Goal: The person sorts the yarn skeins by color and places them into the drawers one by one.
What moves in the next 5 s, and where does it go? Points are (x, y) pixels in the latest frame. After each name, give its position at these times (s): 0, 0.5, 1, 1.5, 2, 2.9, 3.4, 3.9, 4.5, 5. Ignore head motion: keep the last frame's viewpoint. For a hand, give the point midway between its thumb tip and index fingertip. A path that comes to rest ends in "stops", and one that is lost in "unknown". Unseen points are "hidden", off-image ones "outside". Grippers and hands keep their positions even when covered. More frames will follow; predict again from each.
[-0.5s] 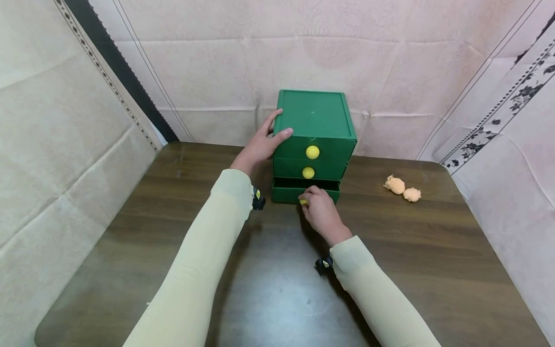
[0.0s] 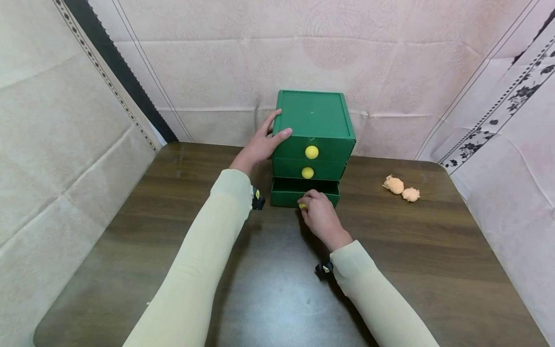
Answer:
right hand: (298, 206) (298, 210) (298, 214) (298, 213) (303, 206) (324, 192) (341, 184) (359, 178) (373, 177) (381, 178)

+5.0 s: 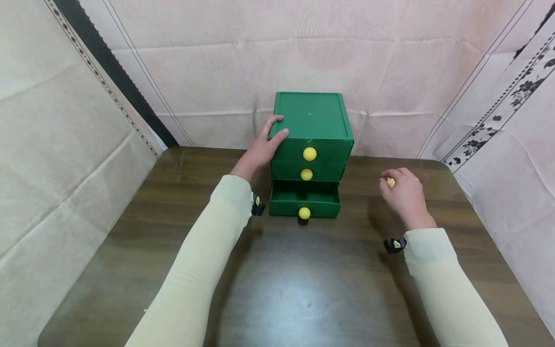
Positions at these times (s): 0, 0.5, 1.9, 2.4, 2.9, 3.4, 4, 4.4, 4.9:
smaller peach pig toy: hidden hidden (410, 195) (408, 199) (406, 201) (401, 198) (392, 196) (384, 194) (377, 193)
right hand: (381, 178) (389, 181) (408, 194) (406, 199) (403, 202) (397, 198) (389, 195) (381, 195) (374, 193)

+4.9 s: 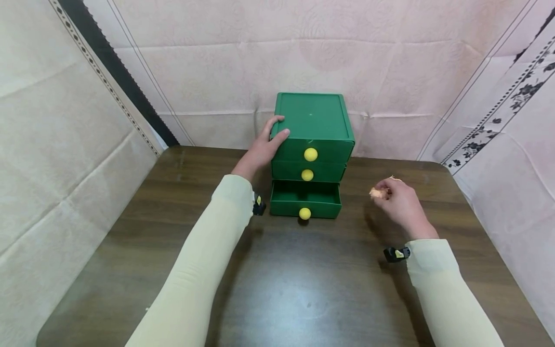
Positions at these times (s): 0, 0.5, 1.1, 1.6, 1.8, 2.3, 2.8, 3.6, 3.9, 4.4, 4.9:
smaller peach pig toy: (377, 194) (370, 193) (359, 191) (353, 189) (350, 190) (345, 192) (341, 193) (334, 193) (333, 194) (327, 202) (327, 202)
right hand: (374, 194) (367, 193) (356, 191) (349, 192) (346, 193) (341, 195) (337, 196) (328, 196) stops

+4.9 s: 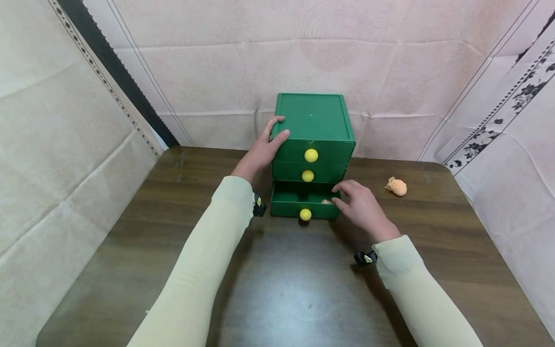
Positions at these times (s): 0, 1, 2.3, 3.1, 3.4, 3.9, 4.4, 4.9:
larger peach pig toy: (396, 187) (396, 187) hidden (392, 184) (393, 186) (391, 190) (384, 188) (376, 188)
right hand: (331, 195) (351, 188) (374, 183) (382, 184) (386, 185) (388, 189) (381, 188) (373, 187)

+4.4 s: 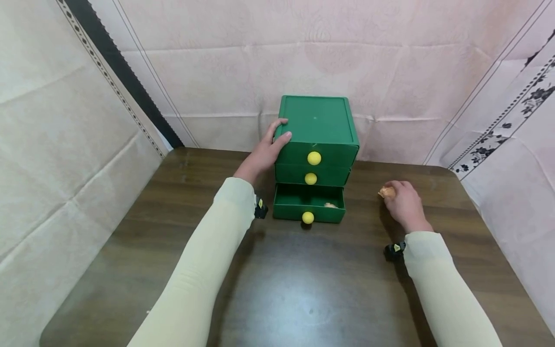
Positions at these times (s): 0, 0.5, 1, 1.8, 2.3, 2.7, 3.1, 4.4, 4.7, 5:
larger peach pig toy: (388, 192) (380, 191) (372, 192) (359, 191) (349, 192) (339, 193) (331, 196) (299, 201) stops
right hand: (385, 191) (377, 191) (368, 191) (354, 191) (345, 192) (336, 194) (328, 197) (310, 214) (304, 222) (302, 223)

